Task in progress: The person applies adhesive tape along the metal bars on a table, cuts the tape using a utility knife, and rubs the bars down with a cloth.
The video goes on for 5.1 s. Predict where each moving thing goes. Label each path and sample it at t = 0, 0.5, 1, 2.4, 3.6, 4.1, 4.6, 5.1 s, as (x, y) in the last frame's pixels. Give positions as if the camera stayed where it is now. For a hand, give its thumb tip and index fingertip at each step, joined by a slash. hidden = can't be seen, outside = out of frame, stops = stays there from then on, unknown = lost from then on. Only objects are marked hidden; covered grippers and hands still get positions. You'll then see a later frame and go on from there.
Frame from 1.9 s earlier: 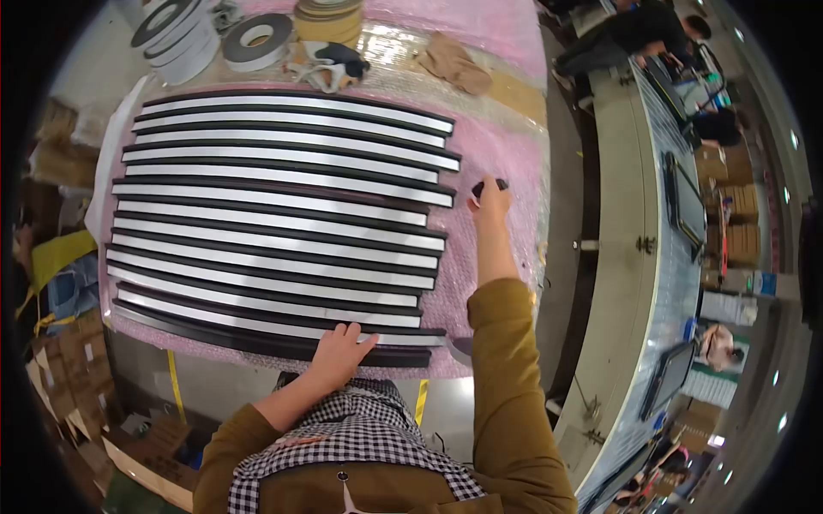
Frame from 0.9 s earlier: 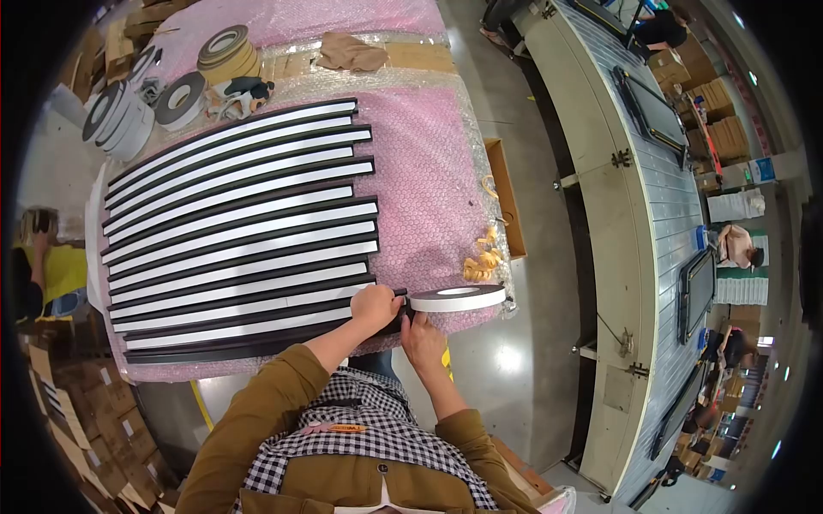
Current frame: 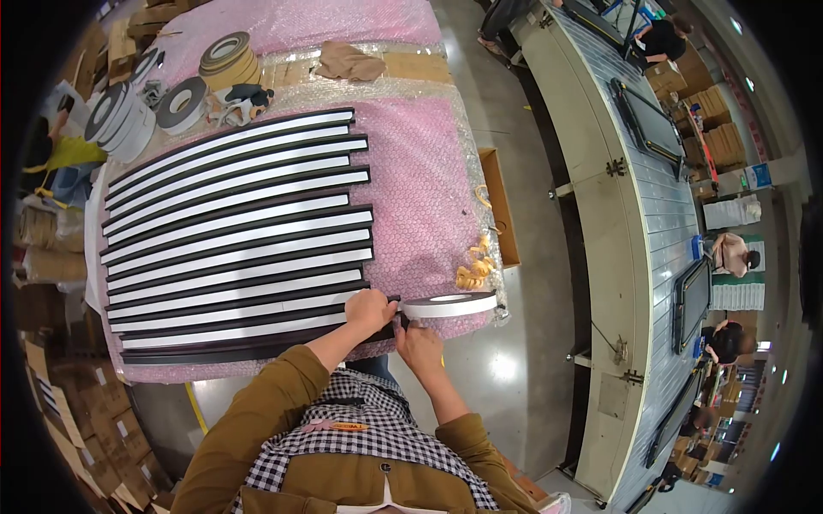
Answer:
black utility knife: (397, 324) (408, 220) (386, 243) stops
grey foam tape roll with white backing: (447, 305) (447, 305) (438, 310) (275, 319) (295, 368) (283, 357) stops
left hand: (394, 303)/(379, 315) (397, 310)/(378, 323) (393, 304)/(378, 319) (190, 329)/(200, 323) (124, 369)/(124, 369) (124, 361)/(125, 361) (126, 360)/(128, 360) (132, 360)/(133, 362)
right hand: (401, 328)/(411, 330) (419, 232)/(428, 221) (407, 330)/(415, 325) (261, 380)/(241, 341) (246, 388)/(257, 370) (238, 385)/(246, 361) (234, 384)/(242, 360) (246, 374)/(258, 349)

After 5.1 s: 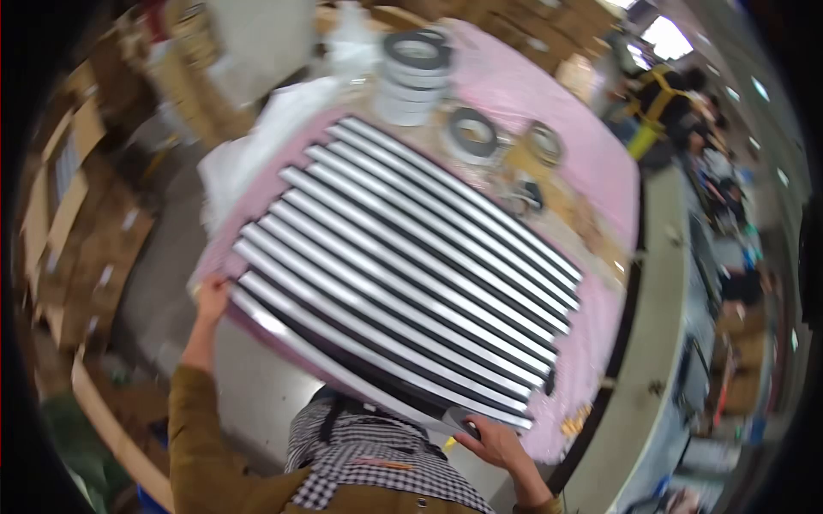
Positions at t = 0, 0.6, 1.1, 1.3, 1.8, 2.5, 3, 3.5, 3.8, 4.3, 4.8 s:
grey foam tape roll with white backing: (463, 423) (553, 456) (556, 453) (556, 452) (559, 446) (553, 444) (553, 444) (562, 453) (557, 454) (551, 457) (589, 494)
left hand: (222, 283)/(220, 284) (214, 272)/(212, 271) (212, 271)/(211, 269) (212, 272)/(211, 271) (215, 275)/(212, 273) (415, 410)/(428, 402) (430, 413)/(443, 407) (306, 350)/(302, 349) (293, 329)/(290, 333) (295, 327)/(289, 334) (288, 326)/(285, 332)
right hand: (460, 434)/(472, 419) (520, 442)/(537, 443) (524, 441)/(537, 442) (523, 441)/(535, 441) (532, 431)/(532, 431) (466, 435)/(472, 423) (482, 441)/(491, 425) (534, 440)/(538, 440) (525, 441)/(532, 437) (542, 463)/(560, 452) (577, 503)/(581, 492)

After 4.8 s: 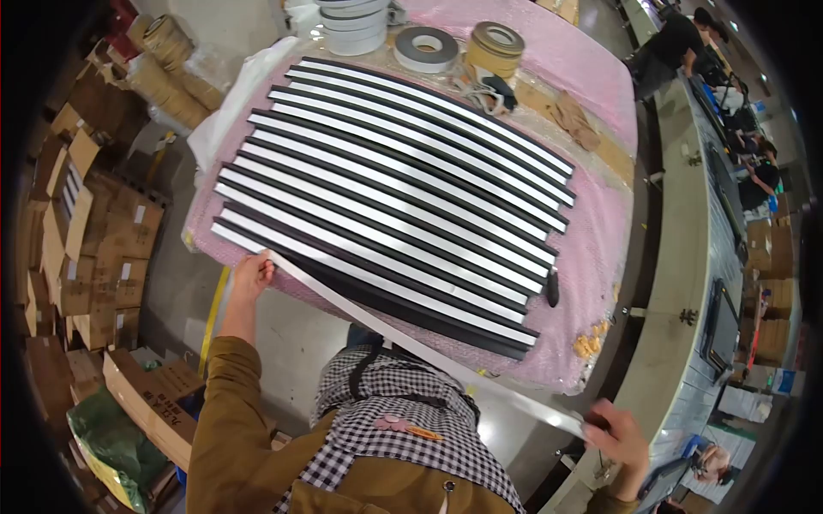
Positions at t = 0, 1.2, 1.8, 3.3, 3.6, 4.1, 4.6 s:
black utility knife: (553, 287) (553, 287) (553, 287) (553, 287) (553, 287) (550, 279) (550, 378)
grey foam tape roll with white backing: (599, 427) (579, 373) (578, 372) (576, 365) (579, 364) (598, 366) (598, 366)
left hand: (264, 250)/(261, 257) (259, 249)/(259, 256) (260, 250)/(259, 256) (383, 327)/(389, 308) (460, 353)/(476, 340) (510, 368)/(526, 355) (513, 367)/(517, 358)
right hand: (580, 437)/(588, 423) (531, 359)/(547, 356) (539, 356)/(545, 356) (535, 352)/(537, 353) (534, 351)/(537, 352) (555, 290)/(561, 289) (549, 381)/(561, 371)

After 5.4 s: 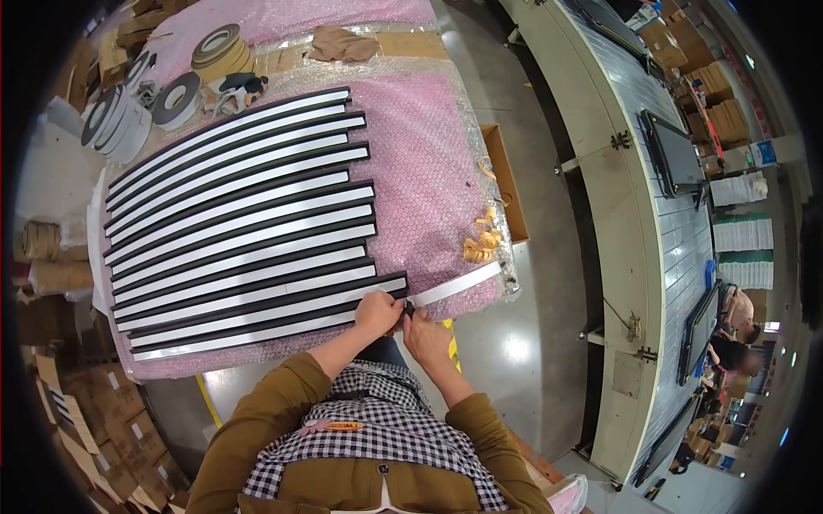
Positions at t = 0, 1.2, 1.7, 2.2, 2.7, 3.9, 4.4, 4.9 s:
black utility knife: (410, 311) (412, 317) (399, 182) stops
grey foam tape roll with white backing: (460, 281) (460, 281) (475, 274) (445, 328) (473, 305) (467, 204) stops
left hand: (402, 298)/(396, 317) (401, 299)/(396, 318) (404, 300)/(397, 317) (405, 303)/(398, 320) (405, 305)/(397, 319) (287, 327)/(295, 341) (289, 326)/(299, 343) (369, 313)/(363, 315)
right hand: (405, 317)/(419, 320) (407, 327)/(422, 322) (412, 294)/(433, 283) (409, 340)/(433, 309) (431, 334)/(448, 302) (397, 298)/(414, 301) (405, 300)/(412, 299) (402, 295)/(408, 295)

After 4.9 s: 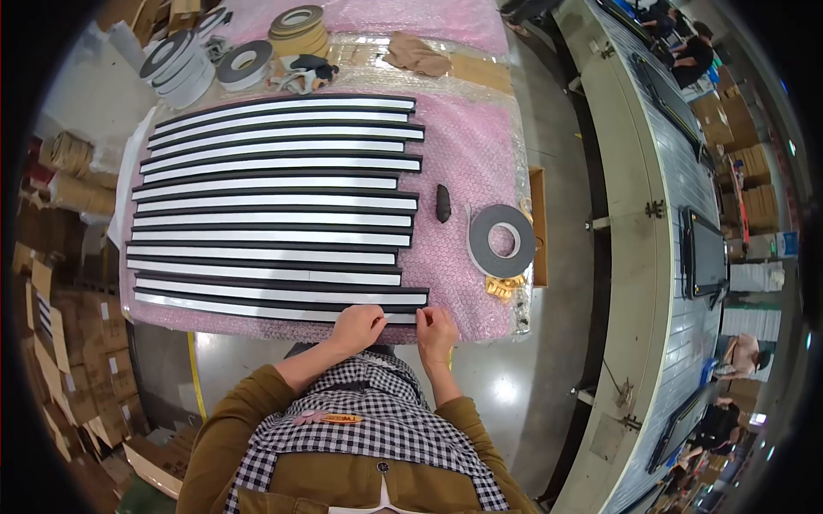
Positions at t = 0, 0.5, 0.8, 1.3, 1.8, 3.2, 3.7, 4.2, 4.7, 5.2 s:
black and white work gloves: (302, 72) (302, 72) (302, 72) (302, 72) (302, 72) (302, 72) (302, 72) (302, 72) (319, 83) (382, 46)
left hand: (385, 320)/(378, 320) (364, 321)/(358, 318) (355, 323)/(350, 318) (343, 314)/(340, 311) (345, 314)/(340, 310) (345, 313)/(340, 311) (297, 323)/(294, 322) (207, 279)/(204, 275) (187, 271)/(184, 269) (158, 220)/(150, 205)
right hand: (420, 311)/(425, 311) (417, 309)/(419, 313) (422, 315)/(426, 319) (421, 310)/(424, 312) (423, 310)/(426, 313) (427, 308)/(431, 308) (427, 307)/(436, 312) (335, 154)/(344, 156) (329, 76)/(342, 69) (384, 28)/(389, 18)

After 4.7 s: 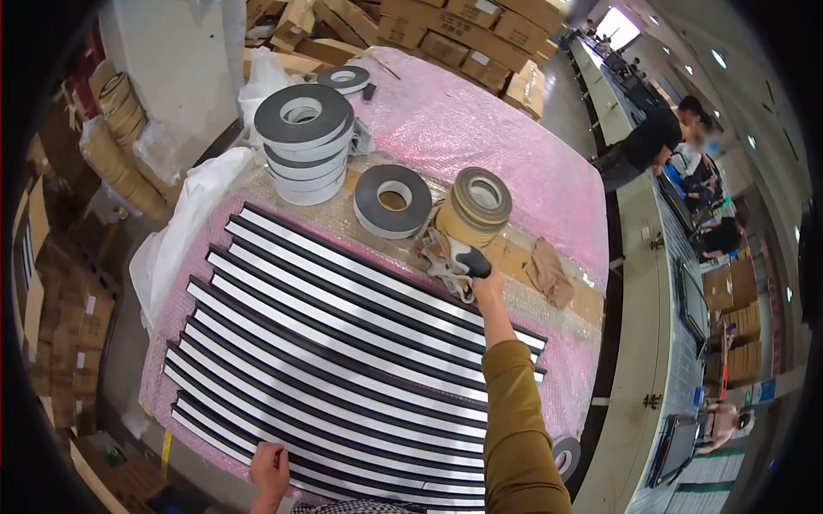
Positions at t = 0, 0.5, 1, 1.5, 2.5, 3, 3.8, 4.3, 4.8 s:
black and white work gloves: (457, 263) (537, 264) stops
grey cloth: (360, 140) (360, 140) (365, 155) (407, 128) (351, 509) (262, 466) (135, 364) (182, 387) (128, 351)
left hand: (284, 452)/(281, 451) (247, 380)/(238, 356) (259, 374)/(246, 347) (257, 372)/(245, 343) outside/(376, 494) (351, 506)/(346, 464) (331, 506)/(321, 468) (290, 489)/(316, 448) (284, 487)/(302, 448)
right hand: (476, 271)/(489, 266) (557, 261)/(564, 249) (368, 149)/(370, 137) (428, 131)/(429, 125) (351, 495)/(339, 478) (266, 469)/(259, 459) (132, 365)/(131, 353) (189, 401)/(185, 393) (127, 349)/(121, 333)

